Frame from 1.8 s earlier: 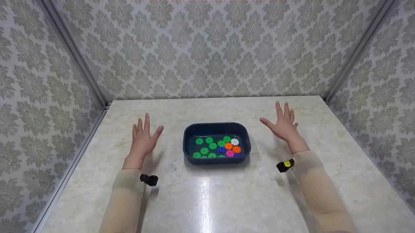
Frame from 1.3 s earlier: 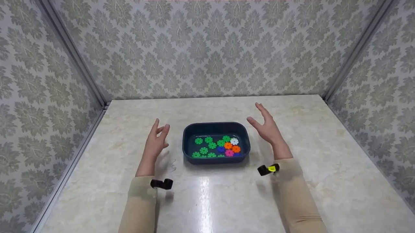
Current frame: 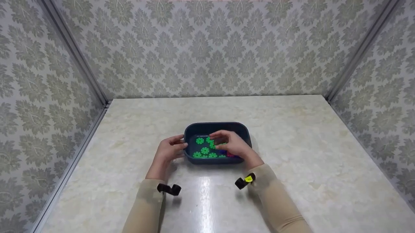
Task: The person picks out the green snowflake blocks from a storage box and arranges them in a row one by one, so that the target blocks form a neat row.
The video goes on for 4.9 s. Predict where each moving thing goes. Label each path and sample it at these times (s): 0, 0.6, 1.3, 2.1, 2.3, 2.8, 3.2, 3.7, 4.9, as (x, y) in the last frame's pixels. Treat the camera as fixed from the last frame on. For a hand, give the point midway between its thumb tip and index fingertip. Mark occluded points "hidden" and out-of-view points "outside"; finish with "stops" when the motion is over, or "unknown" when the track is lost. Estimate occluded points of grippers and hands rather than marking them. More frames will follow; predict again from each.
green snowflake block: (213, 155) (213, 155) (213, 155) (222, 146) (224, 142) (237, 133) (247, 128) (256, 130) (253, 137)
right hand: (210, 141) (208, 151) (209, 153) (219, 143) (223, 139) (234, 130) (244, 125) (254, 128) (252, 134)

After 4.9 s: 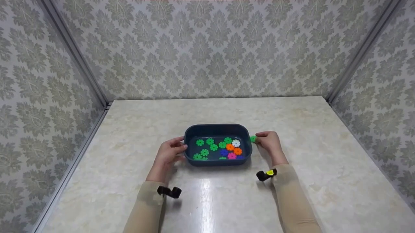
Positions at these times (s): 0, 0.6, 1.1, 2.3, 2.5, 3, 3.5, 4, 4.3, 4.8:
right hand: (252, 136) (254, 134) (253, 128) (221, 130) (212, 134) (196, 146) (192, 155) (194, 155) (197, 154) (202, 154)

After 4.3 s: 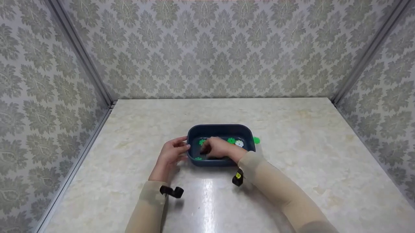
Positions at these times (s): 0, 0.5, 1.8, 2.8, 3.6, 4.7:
green snowflake block: hidden (211, 156) (222, 143) (247, 130) (261, 129) (264, 139)
right hand: (199, 154) (205, 155) (216, 143) (243, 128) (257, 127) (262, 136)

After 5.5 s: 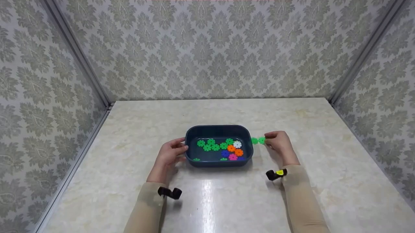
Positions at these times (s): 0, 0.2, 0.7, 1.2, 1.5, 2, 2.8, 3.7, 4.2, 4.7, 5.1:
green snowflake block: (196, 160) (196, 160) (196, 160) (196, 160) (196, 160) (196, 160) (196, 160) (198, 157) (198, 156) (199, 155) (203, 152)
right hand: (261, 136) (261, 136) (261, 131) (254, 127) (245, 127) (223, 133) (194, 153) (194, 155) (195, 155) (195, 154) (198, 151)

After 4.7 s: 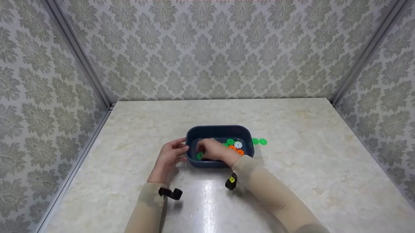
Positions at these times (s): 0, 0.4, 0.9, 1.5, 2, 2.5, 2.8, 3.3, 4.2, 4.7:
green snowflake block: (200, 155) (204, 152) (214, 144) (231, 137) (243, 133) (256, 128) (262, 127) (268, 130) (272, 140) (271, 141)
right hand: (196, 154) (199, 151) (211, 143) (227, 135) (240, 131) (253, 126) (259, 125) (265, 128) (269, 137) (269, 138)

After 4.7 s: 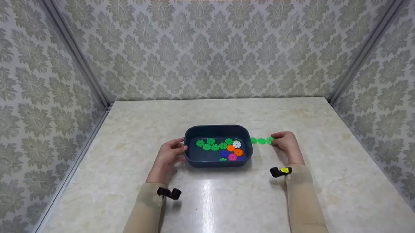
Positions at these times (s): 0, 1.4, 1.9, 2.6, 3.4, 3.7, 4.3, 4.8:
right hand: (267, 137) (260, 126) (241, 128) (211, 155) (215, 157) (218, 157) (220, 157) (222, 150)

